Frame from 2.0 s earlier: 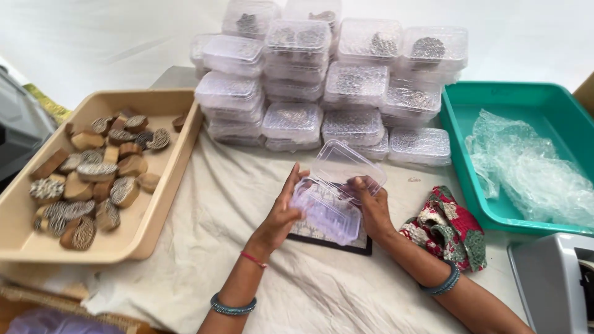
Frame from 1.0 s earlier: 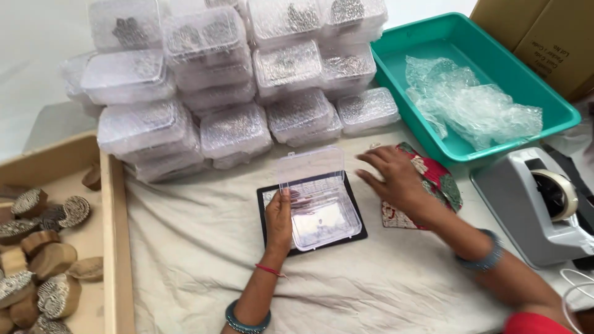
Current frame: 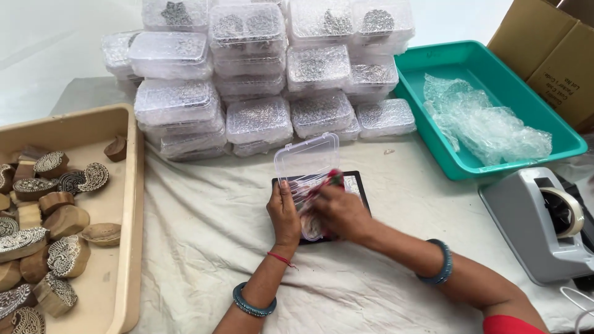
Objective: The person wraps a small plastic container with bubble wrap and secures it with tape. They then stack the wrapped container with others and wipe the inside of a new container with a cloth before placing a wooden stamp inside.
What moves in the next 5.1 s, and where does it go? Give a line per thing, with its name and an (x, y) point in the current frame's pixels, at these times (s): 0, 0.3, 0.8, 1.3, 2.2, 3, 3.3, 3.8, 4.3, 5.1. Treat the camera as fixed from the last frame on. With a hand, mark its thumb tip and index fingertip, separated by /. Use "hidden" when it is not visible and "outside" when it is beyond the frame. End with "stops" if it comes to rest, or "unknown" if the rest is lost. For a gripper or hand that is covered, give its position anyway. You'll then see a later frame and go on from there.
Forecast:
clear plastic container with hinged lid: (308, 181) (314, 179) (339, 207) (341, 213) (345, 227) (320, 203) (316, 202) stops
red and green floral cloth: (320, 199) (314, 205) (320, 175) (336, 169) (365, 192) (321, 202) (322, 199) (318, 211) (319, 215) (328, 215)
left hand: (284, 183)/(294, 192) (289, 182)/(297, 192) (325, 206)/(320, 197) (331, 211)/(325, 199) (322, 204)/(307, 178) (293, 193)/(297, 209) (290, 192)/(295, 206) (288, 192)/(293, 207) (286, 190)/(291, 204) (272, 182)/(286, 185)
right hand: (317, 213)/(315, 203) (316, 224)/(312, 213) (322, 192)/(320, 177) (334, 181)/(330, 171) (355, 169)/(333, 166) (323, 217)/(317, 200) (318, 220)/(315, 206) (314, 238)/(310, 226) (316, 244)/(312, 236) (319, 188)/(305, 194)

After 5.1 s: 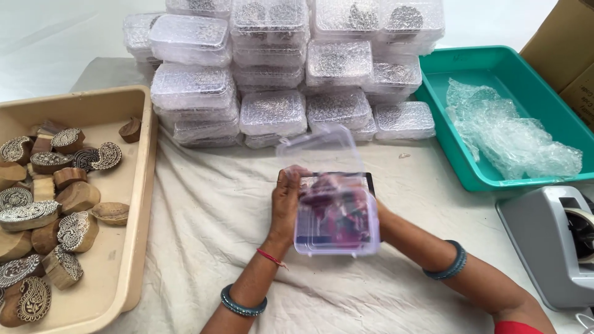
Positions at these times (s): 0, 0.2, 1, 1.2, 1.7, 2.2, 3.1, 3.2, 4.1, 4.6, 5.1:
clear plastic container with hinged lid: (331, 195) (336, 198) (301, 177) (295, 177) (337, 202) (347, 222) (319, 183) (320, 181) (316, 183) (315, 181) (324, 177)
red and green floral cloth: (342, 212) (336, 229) (338, 201) (334, 208) (349, 212) (345, 193) (337, 197) (319, 204) (311, 208) (347, 232) (369, 208)
left hand: (290, 173)/(304, 177) (299, 175)/(312, 168) (265, 178)/(277, 180) (261, 178)/(272, 179) (299, 175)/(312, 178) (327, 192)/(314, 162) (302, 180)/(311, 176) (301, 180)/(311, 174) (298, 178)/(303, 182) (293, 177)/(301, 183) (287, 172)/(300, 174)
right hand: (336, 183)/(321, 188) (322, 202)/(308, 201) (329, 222)/(328, 206) (329, 239)/(318, 226) (361, 180)/(345, 169) (335, 168)/(328, 160) (355, 171)/(353, 165) (327, 198)/(327, 184) (331, 218)/(318, 201) (338, 259)/(336, 254) (378, 175)/(371, 163)

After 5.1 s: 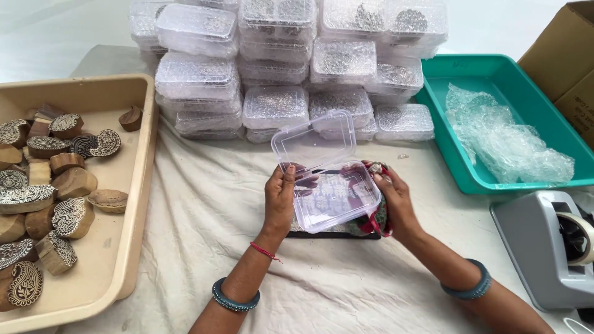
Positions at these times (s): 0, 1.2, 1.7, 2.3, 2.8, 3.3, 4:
red and green floral cloth: (371, 206) (453, 214) stops
carved wooden paisley stamp: (72, 217) (72, 217) (72, 217) (72, 217) hidden hidden (297, 150)
left hand: (290, 167)/(303, 170) (314, 194)/(299, 171) (271, 194)/(262, 174) (82, 226)/(67, 204) (65, 232)/(75, 201) (89, 239)/(51, 217) (283, 132)/(289, 130)
right hand: (379, 174)/(373, 162) (348, 221)/(348, 214) (343, 230)/(340, 204) (353, 206)/(352, 190) (359, 200)/(357, 186) (358, 199)/(357, 186) (418, 188)/(421, 167)

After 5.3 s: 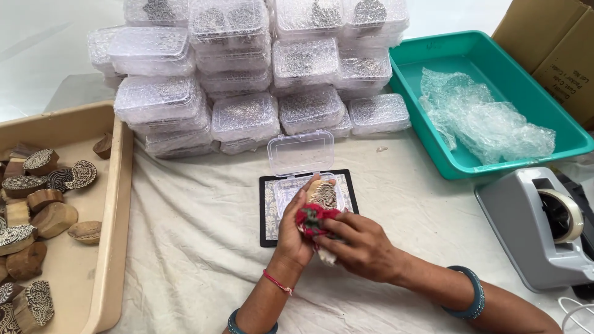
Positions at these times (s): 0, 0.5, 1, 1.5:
red and green floral cloth: (317, 227) (346, 216) (335, 240) (358, 214)
carved wooden paisley stamp: (322, 196) (322, 222) (312, 210) (326, 197)
left hand: (301, 191)/(317, 175) (309, 198)/(325, 198) (291, 198)/(310, 186) (321, 204)/(305, 195)
right hand: (336, 235)/(325, 222) (349, 223)/(343, 198) (340, 257)/(336, 236) (357, 224)/(356, 202)

